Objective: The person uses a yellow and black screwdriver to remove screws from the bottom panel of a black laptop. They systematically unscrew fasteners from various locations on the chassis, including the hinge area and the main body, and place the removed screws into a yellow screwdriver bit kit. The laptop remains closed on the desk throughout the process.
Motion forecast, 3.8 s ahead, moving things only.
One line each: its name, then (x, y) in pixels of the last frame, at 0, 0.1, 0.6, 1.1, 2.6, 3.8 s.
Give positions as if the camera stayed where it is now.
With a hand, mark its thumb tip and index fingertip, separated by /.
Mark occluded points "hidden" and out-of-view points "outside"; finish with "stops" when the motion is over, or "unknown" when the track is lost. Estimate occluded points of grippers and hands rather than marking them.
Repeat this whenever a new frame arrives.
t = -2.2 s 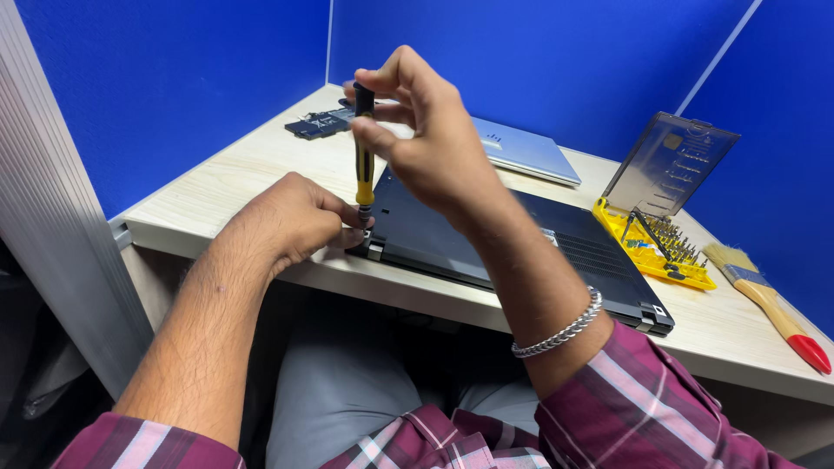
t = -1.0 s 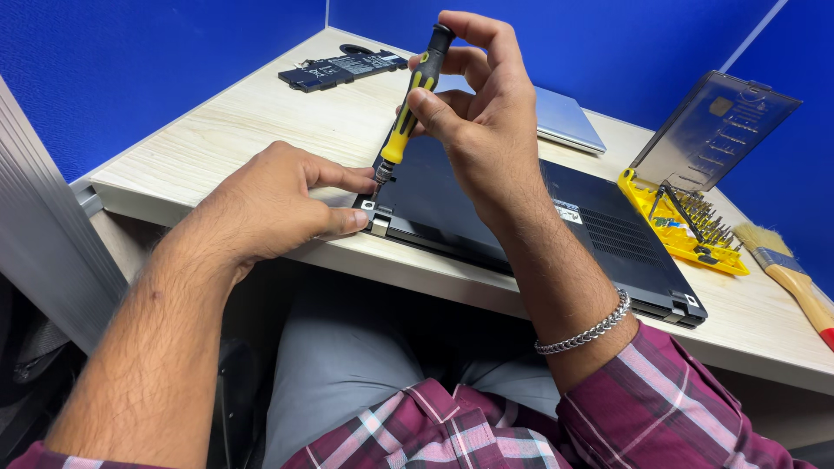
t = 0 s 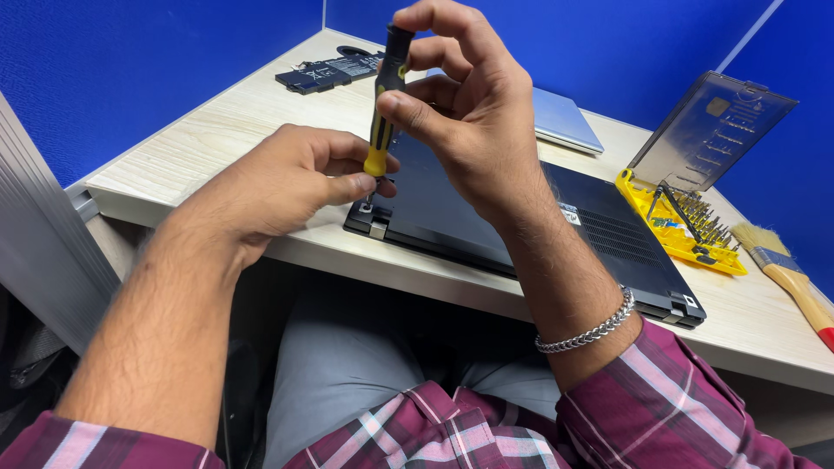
left hand: (369, 182)/(391, 167) (366, 174)/(390, 161) (378, 187)/(376, 167) (387, 181)/(382, 159) (403, 156)/(370, 137) (357, 209)/(358, 190)
right hand: (388, 106)/(409, 30) (382, 94)/(406, 27) (369, 92)/(391, 24) (378, 64)/(403, 32) (390, 41)/(408, 35) (368, 88)/(400, 5)

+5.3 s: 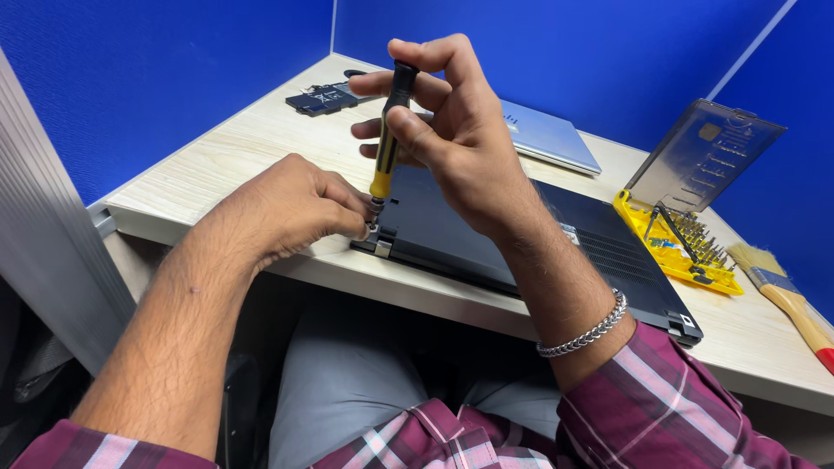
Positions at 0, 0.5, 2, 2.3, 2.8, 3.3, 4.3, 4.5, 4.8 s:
yellow and black screwdriver: (390, 146) (371, 151) (378, 158) (355, 162) (381, 155) (405, 153) (471, 150) (440, 166) (430, 168)
left hand: (365, 230)/(365, 225) (362, 233)/(364, 224) (349, 236)/(359, 224) (355, 239)/(360, 221) (349, 242)/(363, 220) (356, 243)/(363, 220) (358, 235)/(358, 212) (360, 239)/(365, 225) (370, 242)/(372, 227)
right hand: (395, 113)/(400, 58) (365, 106)/(368, 72) (363, 99)/(392, 81) (319, 101)/(346, 84) (343, 114)/(393, 66) (391, 131)/(438, 68) (475, 126)/(517, 93) (439, 147)/(482, 107) (428, 150)/(476, 103)

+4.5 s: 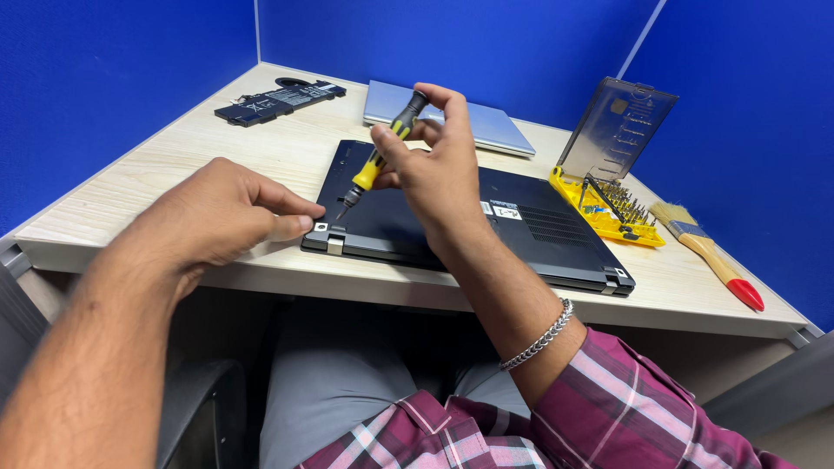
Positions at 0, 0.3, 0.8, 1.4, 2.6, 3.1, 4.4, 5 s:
yellow and black screwdriver: (384, 150) (375, 152) (372, 147) (365, 145) (367, 144) (364, 144) (538, 141) (733, 203)
left hand: (314, 227)/(318, 214) (324, 229)/(325, 215) (322, 231)/(326, 216) (318, 227)/(322, 215) (318, 235)/(323, 213) (322, 244)/(318, 207) (336, 231)/(339, 210) (550, 239)/(539, 234)
right hand: (379, 130)/(417, 90) (369, 134)/(411, 86) (362, 127)/(402, 63) (339, 168)/(402, 65) (330, 175)/(400, 69) (335, 167)/(401, 65) (515, 156)/(590, 85) (732, 192)/(811, 184)

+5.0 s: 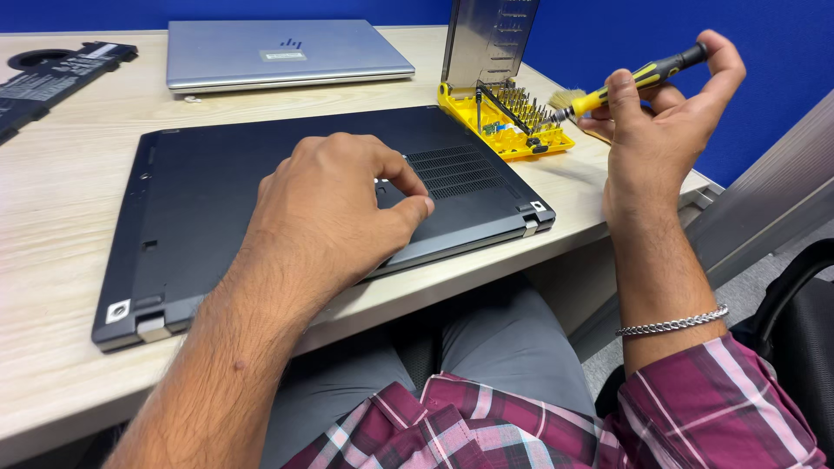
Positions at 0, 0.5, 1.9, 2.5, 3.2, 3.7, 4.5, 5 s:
yellow and black screwdriver: (623, 87) (486, 84) (419, 70) (400, 107) (412, 86) (408, 73) (486, 69) (634, 85)
small black screw: hidden hidden (319, 97) hidden hidden (307, 100) (477, 156) (569, 186)
left hand: (425, 206)/(413, 199) (320, 190)/(326, 175) (305, 96)/(317, 95) (324, 146)/(328, 152) (286, 110)/(293, 102) (297, 112)/(293, 90) (371, 96)/(357, 61) (531, 190)/(539, 185)
right hand: (620, 76)/(699, 43) (502, 57)/outside (431, 58)/(492, 23) (403, 92)/(451, 51) (432, 76)/(472, 51) (426, 68)/(475, 36) (520, 21)/outside (624, 72)/outside

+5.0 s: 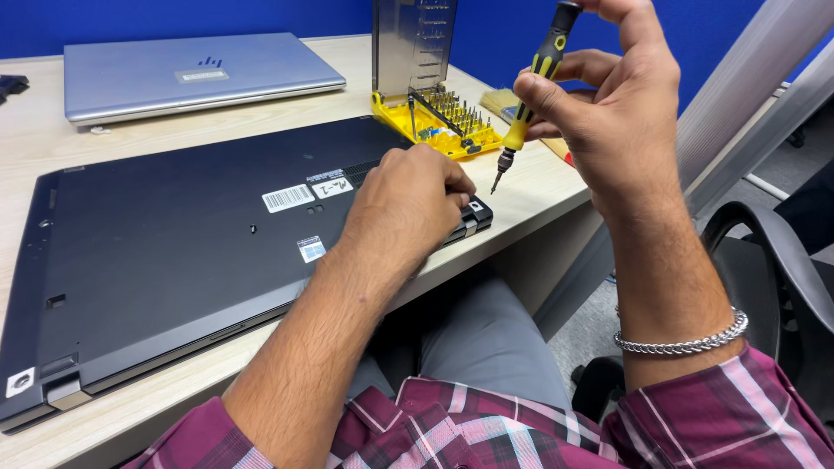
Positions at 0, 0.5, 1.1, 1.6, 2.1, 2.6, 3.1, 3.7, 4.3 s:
yellow and black screwdriver: (534, 94) (526, 115) (537, 99) (550, 84) (540, 99) (529, 117) (514, 122) (493, 130) (488, 128)
small black screw: (493, 191) (485, 204) (487, 189) (495, 177) (493, 192) (489, 204) (479, 208) (478, 213) hidden
left hand: (459, 198)/(468, 193) (450, 208)/(469, 186) outside/(309, 65) (475, 96)/(472, 154) (463, 147)/(455, 143) (455, 183)/(446, 156) (453, 187)/(445, 160) unknown
right hand: (522, 83)/(574, 5) (519, 98)/(566, 26) (530, 78)/(584, 7) (544, 62)/outside (536, 81)/(592, 6) (523, 104)/(572, 32) (504, 112)/(550, 38) (471, 122)/(513, 46) (484, 94)/(499, 51)

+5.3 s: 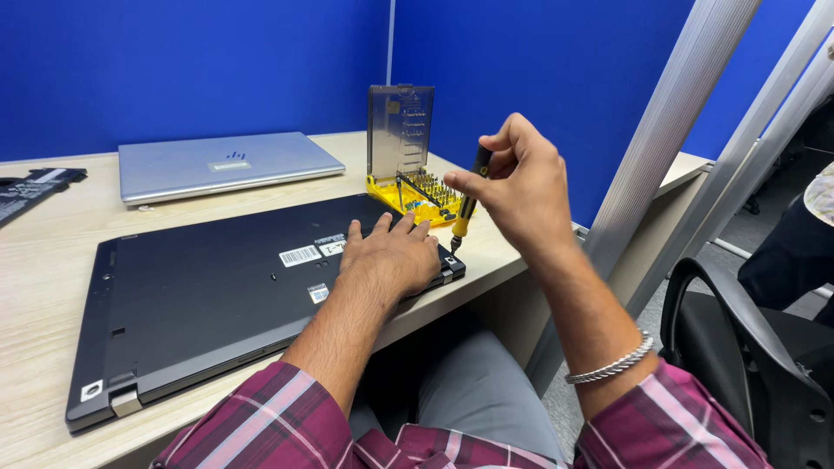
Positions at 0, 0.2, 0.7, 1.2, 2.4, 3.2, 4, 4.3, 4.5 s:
right hand: (454, 177)/(493, 161) (455, 163)/(464, 148) (455, 174)/(488, 162) (463, 156)/(484, 151) (450, 157)/(462, 150) (450, 164)/(457, 145) (454, 164)/(470, 156) (455, 167)/(457, 151) (449, 169)/(463, 159)

